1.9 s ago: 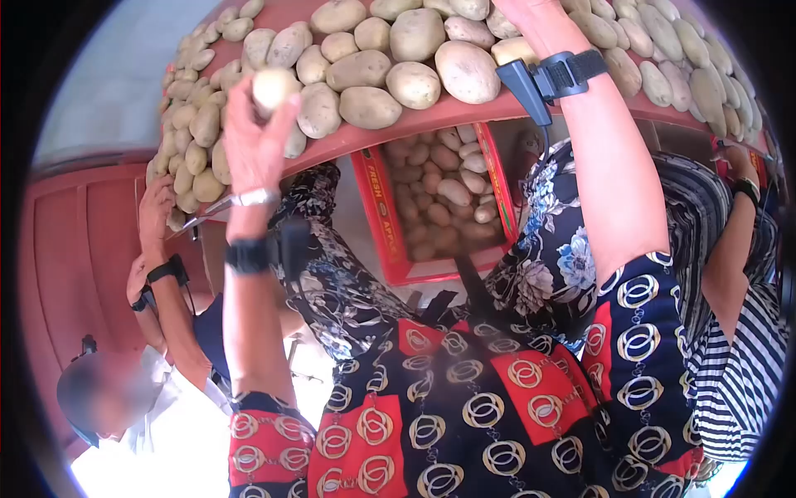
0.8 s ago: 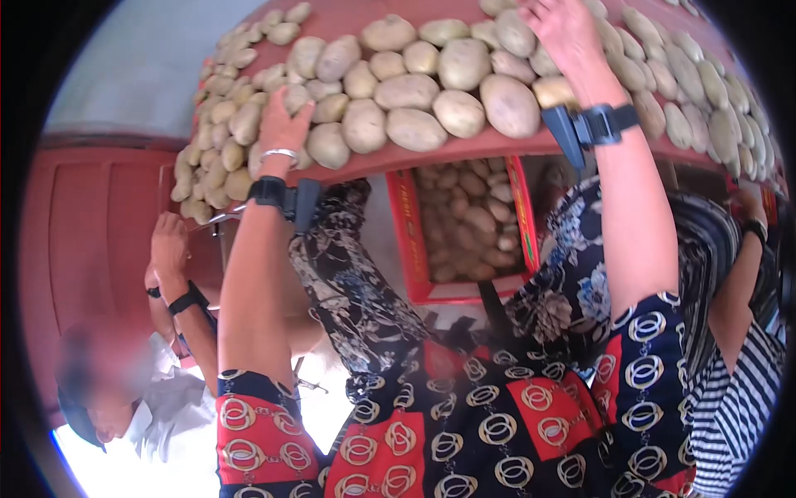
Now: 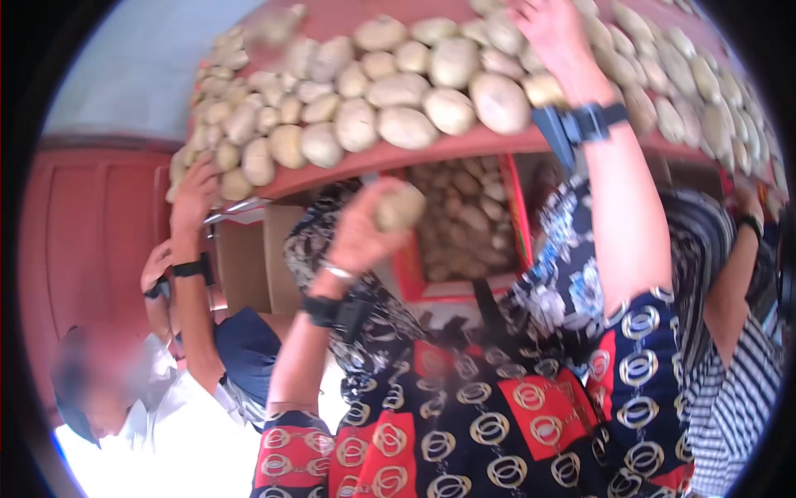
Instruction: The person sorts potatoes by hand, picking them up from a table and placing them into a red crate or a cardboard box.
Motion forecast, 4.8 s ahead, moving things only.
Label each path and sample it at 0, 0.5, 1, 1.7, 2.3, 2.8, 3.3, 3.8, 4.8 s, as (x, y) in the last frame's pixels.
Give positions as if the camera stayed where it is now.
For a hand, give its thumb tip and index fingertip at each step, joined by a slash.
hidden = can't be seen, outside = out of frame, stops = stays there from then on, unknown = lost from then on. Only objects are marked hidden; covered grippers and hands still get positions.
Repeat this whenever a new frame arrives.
greenish tan potato: (300, 57) (300, 57) (300, 57) (300, 57) (300, 57) (301, 51) (259, 108) (262, 109) (270, 112)
left hand: (404, 233)/(402, 186) (337, 113)/(318, 81) (337, 70)/(317, 45) (432, 230)/(433, 195) (282, 69)/(264, 60) (319, 51)/(296, 39) (240, 94)/(248, 100) (282, 104)/(268, 97) (282, 118)/(265, 99)

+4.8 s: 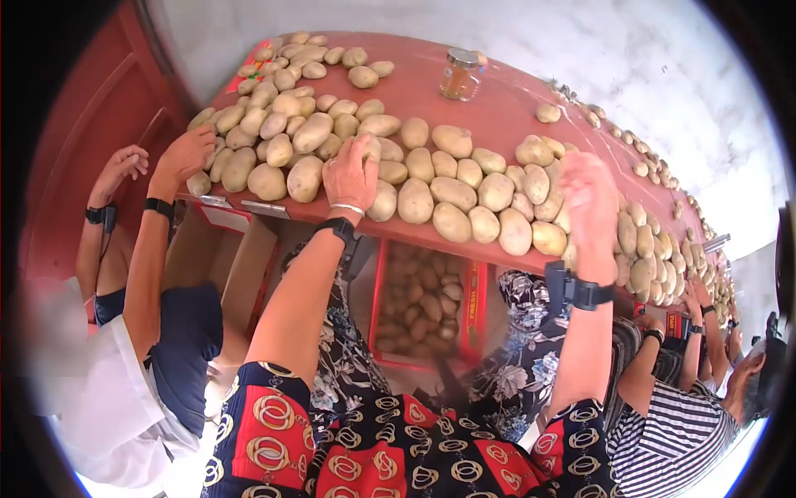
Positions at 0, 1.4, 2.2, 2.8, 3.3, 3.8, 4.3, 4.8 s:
pinkish speckled potato: hidden hidden hidden hidden hidden hidden (397, 293) (418, 128)
left hand: (372, 160)/(369, 136) (367, 166)/(364, 138) (365, 164)/(364, 137) (368, 165)/(368, 138) (363, 175)/(360, 145) (358, 178)/(354, 144) stops
right hand: (588, 164)/(577, 160) (440, 129)/(447, 115) (448, 144)/(448, 125) (407, 315)/(405, 309) (400, 337)/(398, 339) (412, 328)/(415, 319) (404, 301)/(392, 281) (412, 127)/(416, 106)

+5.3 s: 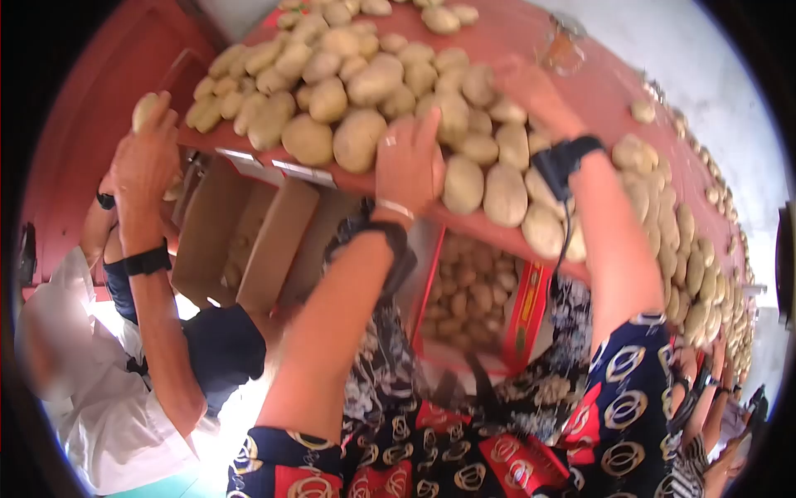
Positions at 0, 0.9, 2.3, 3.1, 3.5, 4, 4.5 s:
right hand: (491, 73)/(493, 67) (478, 288)/(478, 279) (521, 98)/(529, 93) (529, 102)/(538, 101) (563, 226)/(552, 216) (487, 290)/(487, 283) (478, 302)/(482, 283)

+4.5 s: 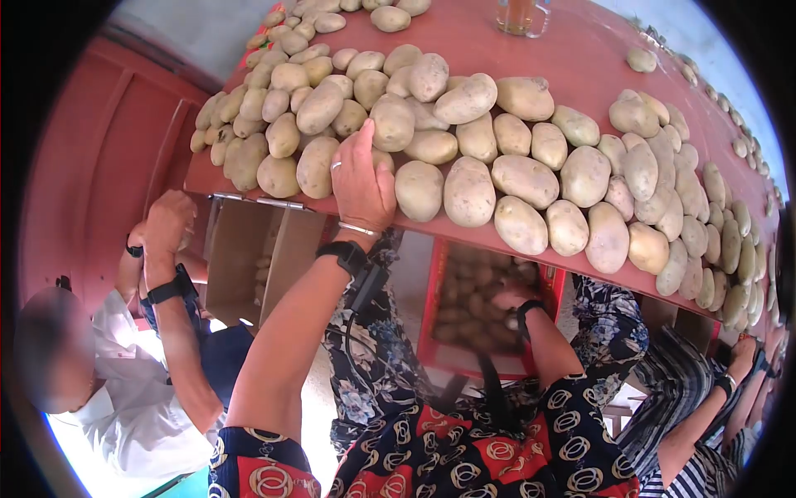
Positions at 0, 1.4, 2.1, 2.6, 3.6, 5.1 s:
tapered yellowish potato: hidden hidden hidden (461, 315) (530, 104) (538, 110)
right hand: (497, 300)/(502, 279) (482, 278)/(476, 259) (501, 313)/(504, 308) (469, 331)/(452, 309) (534, 107)/(544, 85) (462, 328)/(453, 301)

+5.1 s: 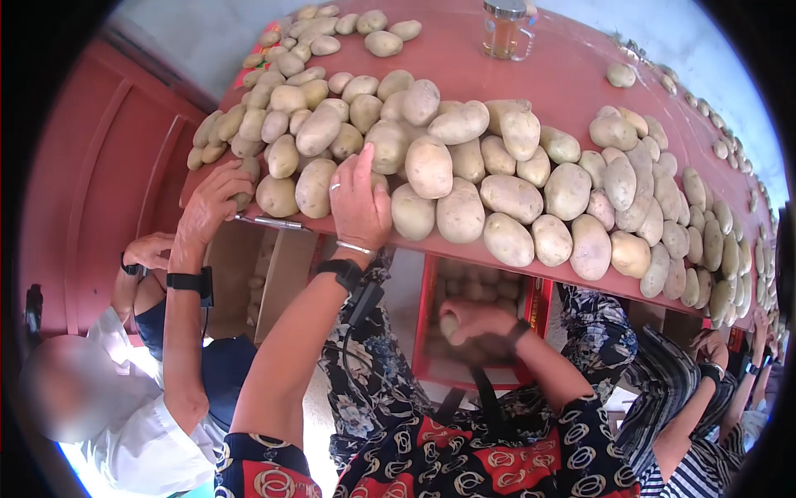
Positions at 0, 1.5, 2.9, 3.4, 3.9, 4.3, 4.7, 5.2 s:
small oval pale potato: (449, 326) (491, 150) stops
large oblong potato: hidden hidden (468, 313) (480, 182) (484, 190) stops
right hand: (454, 342)/(444, 317) (480, 290)/(479, 285) (480, 320)/(455, 277) (469, 204)/(487, 162) (488, 309)/(494, 313) (496, 334)/(501, 331) (476, 348)/(482, 344) (471, 330)/(458, 317)

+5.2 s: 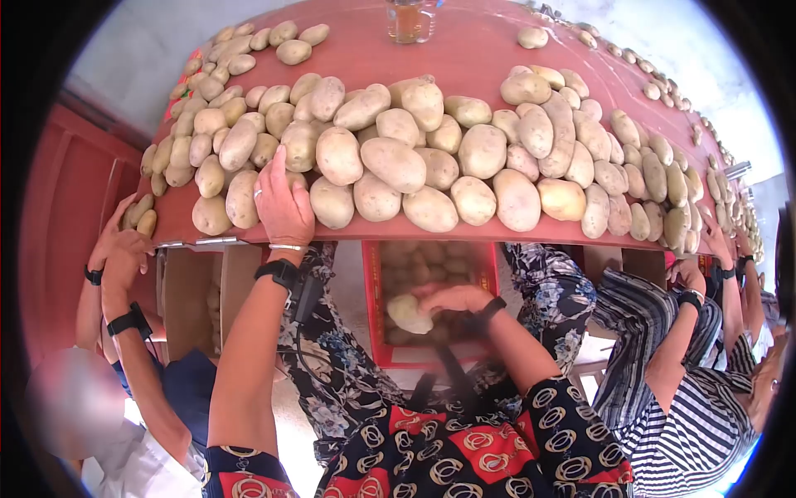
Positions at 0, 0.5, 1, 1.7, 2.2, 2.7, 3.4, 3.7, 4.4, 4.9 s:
large pale potato: (409, 314) (479, 176) (464, 103) stops
small pinkish potato: hidden hidden hidden hidden hidden (406, 311) (512, 102) (502, 114) stops
right hand: (419, 307)/(406, 299) (474, 177)/(476, 126) (459, 96)/(471, 70) (432, 282)/(431, 278) (430, 297)/(432, 297) (401, 311)/(394, 304) (503, 112)/(527, 97) (500, 118)/(518, 104) (449, 301)/(449, 301) (437, 324)/(439, 320)

